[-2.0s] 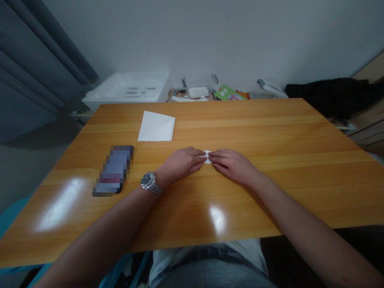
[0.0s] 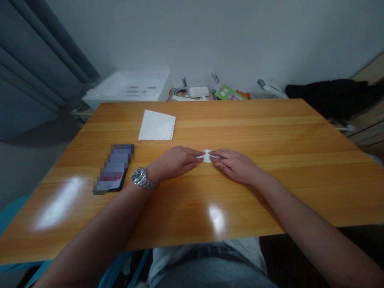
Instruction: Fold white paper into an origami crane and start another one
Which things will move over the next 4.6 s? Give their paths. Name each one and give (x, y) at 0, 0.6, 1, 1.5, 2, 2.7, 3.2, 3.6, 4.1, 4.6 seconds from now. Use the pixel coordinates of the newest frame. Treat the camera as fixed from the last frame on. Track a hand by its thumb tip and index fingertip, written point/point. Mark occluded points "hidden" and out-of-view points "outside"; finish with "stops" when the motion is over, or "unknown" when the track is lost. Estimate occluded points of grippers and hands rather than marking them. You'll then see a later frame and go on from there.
left hand: (198, 165)/(206, 162) (200, 164)/(206, 162) (197, 165)/(204, 163) (198, 166)/(204, 163) (199, 165)/(202, 162) (201, 163)/(205, 159) (203, 163)/(204, 158) (202, 157)/(202, 157) (204, 164)/(208, 160) (204, 168)/(209, 161)
right hand: (216, 164)/(208, 160) (222, 166)/(212, 160) (219, 162)/(213, 163) (219, 163)/(212, 162) (220, 165)/(213, 162) (219, 162)/(212, 162) (218, 160)/(213, 159) (217, 157)/(216, 158) (218, 154)/(218, 156) (216, 161)/(211, 158)

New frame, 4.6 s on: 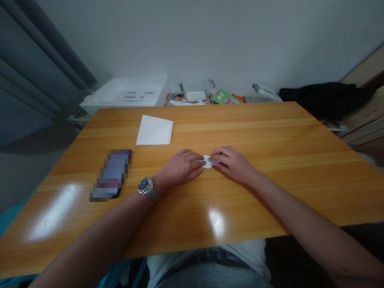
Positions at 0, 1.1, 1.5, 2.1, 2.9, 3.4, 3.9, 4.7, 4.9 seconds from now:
left hand: (202, 171)/(207, 165) (205, 168)/(204, 168) (205, 166)/(204, 167) (204, 162)/(203, 162) (202, 170)/(205, 164) (202, 168)/(205, 163) (201, 170)/(204, 163) (197, 172)/(204, 164) (197, 172)/(204, 163)
right hand: (214, 164)/(209, 162) (211, 167)/(209, 167) (211, 165)/(209, 167) (211, 163)/(209, 166) (214, 167)/(207, 164) (214, 170)/(207, 163) (214, 170)/(207, 163) (219, 172)/(210, 165) (221, 170)/(212, 165)

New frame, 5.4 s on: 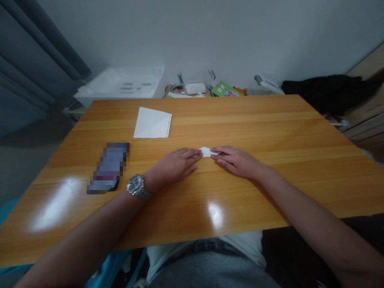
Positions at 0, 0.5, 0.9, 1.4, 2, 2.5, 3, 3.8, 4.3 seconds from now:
right hand: (219, 162)/(210, 159) (215, 165)/(208, 155) (212, 167)/(205, 155) (211, 167)/(204, 154) (214, 172)/(204, 161) (212, 166)/(204, 155) (212, 165)/(205, 154) (212, 163)/(205, 157) (211, 163)/(204, 159)

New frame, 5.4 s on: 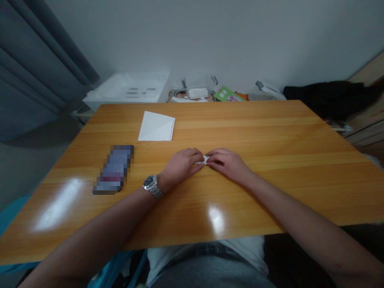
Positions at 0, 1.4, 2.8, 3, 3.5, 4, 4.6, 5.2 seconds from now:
left hand: (204, 165)/(204, 163) (202, 165)/(205, 162) (197, 164)/(206, 159) (196, 166)/(205, 159) (197, 168)/(201, 159) (199, 167)/(205, 159) (200, 168)/(206, 160) (202, 168)/(208, 161)
right hand: (209, 164)/(207, 165) (213, 164)/(206, 162) (215, 165)/(207, 159) (215, 165)/(207, 160) (215, 165)/(206, 160) (216, 164)/(207, 158) (217, 165)/(208, 160) (213, 164)/(207, 161)

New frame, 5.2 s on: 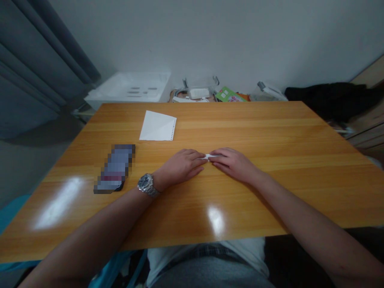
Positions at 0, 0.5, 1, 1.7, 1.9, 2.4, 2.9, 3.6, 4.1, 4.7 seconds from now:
left hand: (203, 169)/(209, 162) (203, 165)/(206, 160) (204, 164)/(207, 159) (203, 164)/(207, 160) (203, 163)/(207, 161) (203, 163)/(207, 161) (206, 162)/(205, 161) (204, 161)/(204, 162) (204, 160)/(204, 162) (202, 157)/(203, 158)

